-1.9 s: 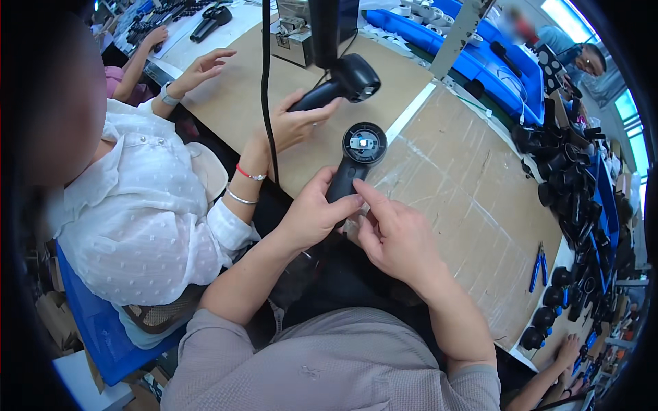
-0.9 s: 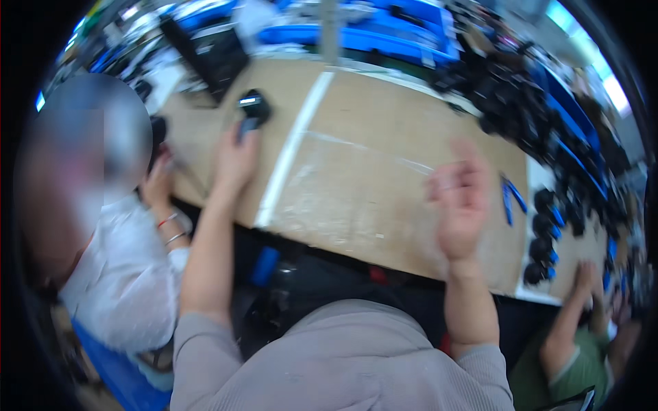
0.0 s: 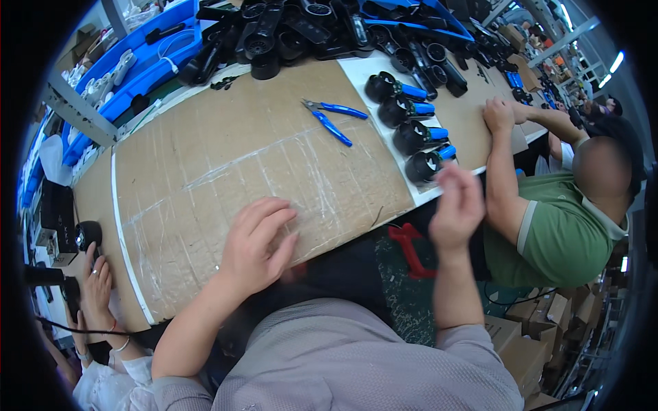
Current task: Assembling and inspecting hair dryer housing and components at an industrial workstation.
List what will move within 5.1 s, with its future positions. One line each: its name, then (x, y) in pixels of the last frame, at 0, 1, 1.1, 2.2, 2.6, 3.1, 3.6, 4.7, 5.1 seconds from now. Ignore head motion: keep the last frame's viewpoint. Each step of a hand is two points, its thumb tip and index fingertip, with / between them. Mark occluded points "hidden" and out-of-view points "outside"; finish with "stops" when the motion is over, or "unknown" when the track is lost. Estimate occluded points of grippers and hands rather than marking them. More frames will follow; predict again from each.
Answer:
black dryer body with blue battery: (429, 163) (414, 178) (351, 196) (241, 201) (241, 200) (252, 212) (250, 218) (254, 235) (252, 228)
black housing cover with grille: hidden hidden hidden (265, 68) (266, 69) (246, 107) stops
left hand: (293, 240)/(293, 210) (347, 220)/(339, 169) (311, 223)/(296, 167) (243, 216)/(222, 172) (243, 216)/(225, 174) (247, 233)/(238, 206) (246, 235)/(237, 209) (255, 248)/(250, 221) (251, 240)/(245, 219)
right hand: (441, 181)/(438, 164) (426, 198)/(428, 173) (371, 209)/(370, 183) (268, 86)/(275, 74) (270, 77)/(274, 71) (241, 106)/(240, 84) (257, 207)/(248, 196) (259, 242)/(255, 217) (259, 229)/(253, 209)

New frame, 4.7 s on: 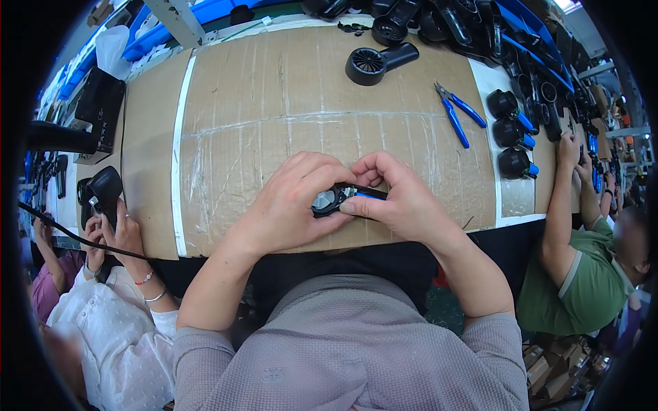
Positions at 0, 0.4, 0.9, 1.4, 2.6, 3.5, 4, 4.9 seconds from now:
black dryer body with blue battery: (347, 197) (347, 189) (353, 190) (350, 186) (345, 180) (343, 188) (340, 203) (347, 202)
black housing cover with grille: (381, 62) (381, 62) (385, 63) (382, 128) (398, 124) (396, 128) (346, 180) (344, 184)
left hand: (345, 212)/(354, 182) (342, 202)/(345, 177) (341, 204)/(343, 180) (336, 199)/(337, 176) (336, 199)/(336, 174) (329, 212)/(332, 155) (316, 218)/(295, 150) (311, 214)/(301, 162)
right hand: (349, 206)/(353, 178) (355, 192)/(353, 169) (396, 75)/(397, 54) (393, 143)/(396, 123) (357, 185)/(362, 172) (419, 154)/(422, 128) (381, 199)/(375, 168) (376, 200)/(370, 172)

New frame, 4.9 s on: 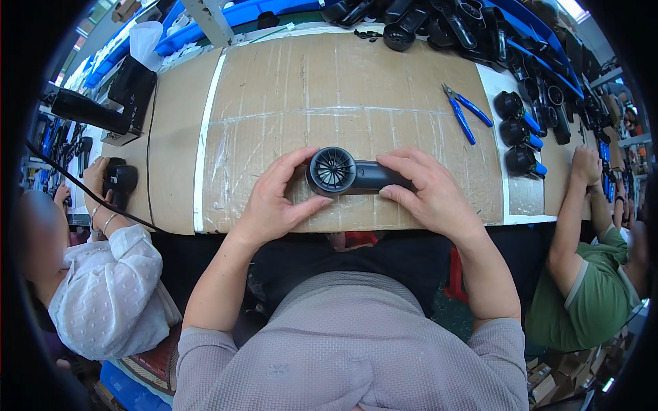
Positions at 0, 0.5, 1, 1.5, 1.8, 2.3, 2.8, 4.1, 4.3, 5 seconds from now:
black dryer body with blue battery: (360, 190) (356, 172) (351, 188) (353, 190) (359, 187) (374, 195) (371, 191) (357, 173) (357, 175) (369, 183)
black housing cover with grille: (358, 174) (353, 189) (351, 204) (353, 206) (359, 201) (376, 207) (374, 205) (356, 185) (359, 188) (371, 194)
left hand: (325, 200)/(318, 150) (334, 210)/(320, 154) (345, 223)/(328, 169) (350, 226)/(330, 176) (358, 221)/(330, 173) (376, 226)/(350, 192) (371, 219)/(347, 189) (352, 205)/(334, 158) (357, 208)/(334, 161) (364, 215)/(344, 171)
right hand: (387, 190)/(382, 163) (386, 199)/(379, 170) (386, 207)/(380, 183) (388, 209)/(383, 182) (404, 165)/(398, 166) (450, 140)/(428, 153) (455, 136)/(430, 152) (378, 180)/(376, 164) (408, 139)/(393, 145) (442, 129)/(421, 142)

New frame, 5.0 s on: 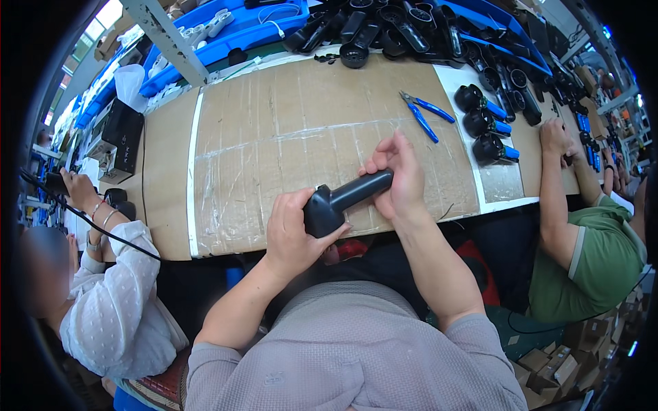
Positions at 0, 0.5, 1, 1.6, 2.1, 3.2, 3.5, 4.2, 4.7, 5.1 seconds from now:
black dryer body with blue battery: (340, 193) (333, 182) (331, 178) (335, 195) (344, 201) (336, 195) (340, 205) (339, 206) (290, 195) (315, 234)
black housing cover with grille: (344, 203) (336, 193) (327, 189) (334, 183) (346, 189) (332, 186) (323, 184) (322, 186) (307, 212) (327, 243)
left hand: (342, 223)/(314, 185) (328, 196)/(309, 182) (310, 171)/(312, 178) (327, 214)/(320, 163) (340, 205)/(343, 180) (344, 207)/(321, 166) (343, 212)/(324, 177) (342, 213)/(327, 180) (302, 231)/(311, 161) (326, 274)/(348, 201)
right hand: (402, 132)/(384, 147) (350, 190)/(349, 174) (348, 188)/(345, 181) (359, 189)/(357, 176) (363, 206)/(360, 182) (367, 208)/(361, 186) (331, 191)/(337, 188) (325, 208)/(337, 192) (313, 217)/(294, 181) (340, 238)/(322, 202)

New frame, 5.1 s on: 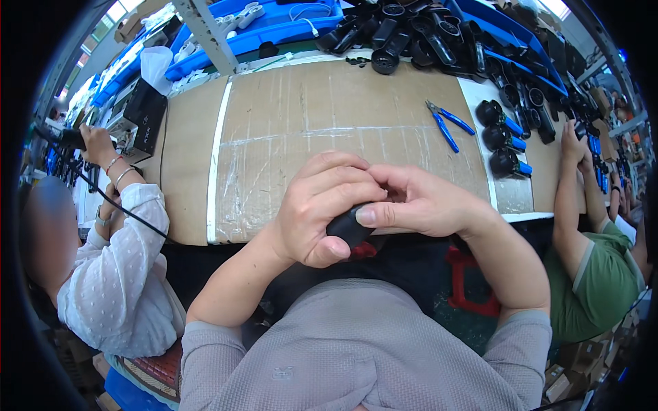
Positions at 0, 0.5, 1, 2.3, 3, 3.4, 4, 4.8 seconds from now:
black dryer body with blue battery: (343, 223) (337, 207) (332, 195) (411, 152) (420, 150) (409, 146) (364, 158) (330, 134)
black housing cover with grille: (355, 233) (347, 204) (341, 184) (419, 151) (430, 151) (417, 145) (356, 165) (334, 124)
left hand: (357, 258)/(377, 195) (382, 260)/(391, 224) (275, 146)/(320, 144) (330, 179)/(334, 180) (344, 187)/(345, 187) (341, 180)/(341, 181) (309, 115)/(335, 107) (288, 103)/(317, 100)
right hand: (366, 230)/(350, 196) (371, 246)/(361, 224) (353, 214)/(361, 185) (409, 181)/(417, 170) (420, 174)/(421, 168) (411, 170)/(414, 165) (389, 163)/(371, 178) (351, 140)/(344, 130)

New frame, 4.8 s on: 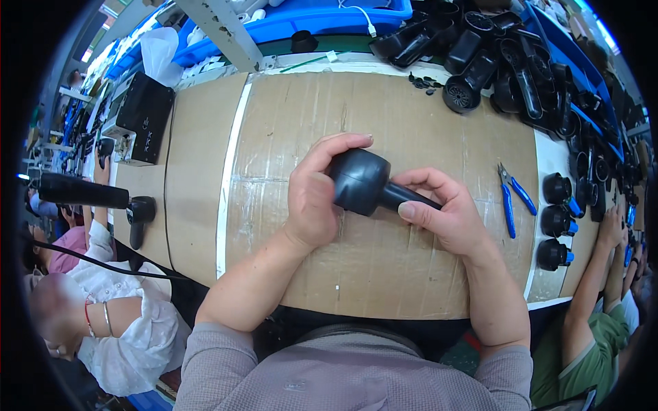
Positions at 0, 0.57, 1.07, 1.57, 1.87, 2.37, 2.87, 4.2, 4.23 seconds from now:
black dryer body with blue battery: (376, 198) (375, 177) (364, 193) (391, 177) (380, 181) (363, 193) (368, 192) stops
black housing cover with grille: (383, 184) (378, 163) (376, 177) (392, 159) (382, 167) (366, 178) (375, 180) (355, 207) (357, 205)
left hand: (321, 152)/(365, 143) (289, 141)/(336, 134) (296, 132)/(353, 142) (325, 152)/(347, 131) (329, 142)/(345, 128) (298, 155)/(339, 127) (304, 147)/(354, 139) (307, 165)/(349, 140) (310, 162)/(348, 136)
right hand: (401, 207)/(393, 182) (455, 165)/(420, 150) (395, 222)/(415, 169) (441, 166)/(435, 148) (414, 188)/(415, 165) (394, 211)/(393, 192) (397, 203)/(387, 213) (391, 214)/(376, 208) (392, 214)/(378, 205)

